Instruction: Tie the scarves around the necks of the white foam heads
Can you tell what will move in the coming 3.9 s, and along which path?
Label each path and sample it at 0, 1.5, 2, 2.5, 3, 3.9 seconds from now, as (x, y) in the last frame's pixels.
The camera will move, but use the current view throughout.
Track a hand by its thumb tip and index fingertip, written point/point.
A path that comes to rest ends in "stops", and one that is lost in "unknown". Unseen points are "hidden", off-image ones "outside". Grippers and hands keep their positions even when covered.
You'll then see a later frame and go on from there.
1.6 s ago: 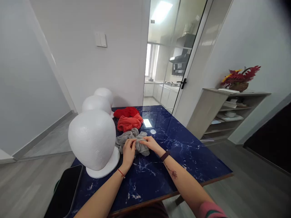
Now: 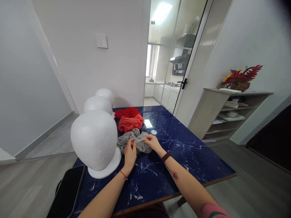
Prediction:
gray scarf: (135, 140) (128, 141) (143, 145) (140, 146) (142, 149) (149, 138)
left hand: (135, 141)/(136, 140) (135, 147)/(140, 145) (135, 142)/(137, 138) (134, 146)/(133, 139) (136, 154)/(137, 143) (110, 158)/(95, 148)
right hand: (143, 141)/(143, 140) (133, 153)/(130, 149) (146, 146)/(142, 145) (143, 150)/(140, 133) (142, 151)/(137, 145) (151, 136)/(149, 136)

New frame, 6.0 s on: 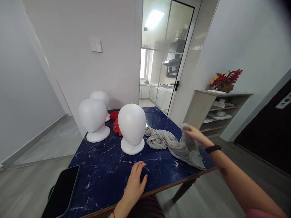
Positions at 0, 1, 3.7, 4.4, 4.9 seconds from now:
gray scarf: (175, 145) (182, 148) (146, 110) (152, 143) (150, 143)
left hand: (145, 176)/(147, 166) (147, 175)/(152, 175) (88, 129)/(90, 134) (123, 143)/(126, 142) (129, 148)/(133, 144)
right hand: (185, 128)/(184, 126) (152, 135)/(154, 127) (182, 95)/(178, 97) (150, 136)/(148, 137) (142, 148)/(142, 148)

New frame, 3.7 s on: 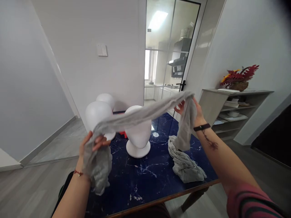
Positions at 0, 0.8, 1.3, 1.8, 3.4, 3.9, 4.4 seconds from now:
gray scarf: (152, 112) (158, 146) (156, 146) (156, 146) (154, 167) (153, 166) (149, 161)
left hand: (94, 132)/(95, 137) (128, 145)/(131, 145) (134, 151)/(139, 146) (136, 151)/(139, 147) (137, 151)/(140, 150) unknown
right hand: (190, 95)/(186, 97) (156, 138)/(154, 140) (148, 151)/(147, 151) (148, 151)/(147, 151) (129, 178)/(130, 176) (130, 171)/(129, 171) (125, 157)/(117, 159)

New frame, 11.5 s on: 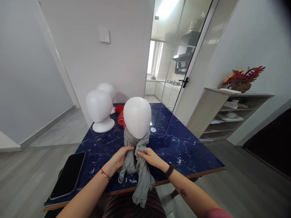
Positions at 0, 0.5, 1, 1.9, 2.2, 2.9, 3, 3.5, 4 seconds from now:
gray scarf: (139, 160) (136, 160) (138, 159) (130, 160) (134, 159) (133, 155) (132, 156) (137, 154) (138, 152)
left hand: (135, 149)/(138, 150) (127, 158)/(131, 155) (140, 159)/(140, 163) (121, 165)/(125, 154) (135, 166)/(132, 154) (133, 147)/(127, 144) (132, 146)/(125, 142) (125, 148)/(126, 146) (130, 153)/(129, 150)
right hand: (138, 152)/(137, 158) (137, 152)/(138, 154) (138, 152)/(135, 151) (133, 155)/(137, 153) (137, 163)/(137, 153) (132, 168)/(129, 162) (137, 159)/(134, 151) (134, 151)/(133, 150) (140, 144)/(137, 144)

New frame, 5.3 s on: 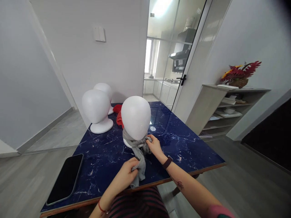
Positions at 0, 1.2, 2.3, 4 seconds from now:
gray scarf: (139, 152) (139, 159) (140, 159) hidden
left hand: (136, 172)/(143, 174) (121, 139)/(123, 135) (124, 140)/(126, 139) (137, 132)/(137, 133)
right hand: (148, 140)/(145, 138) (149, 133)/(147, 132) (146, 133)/(145, 132) unknown

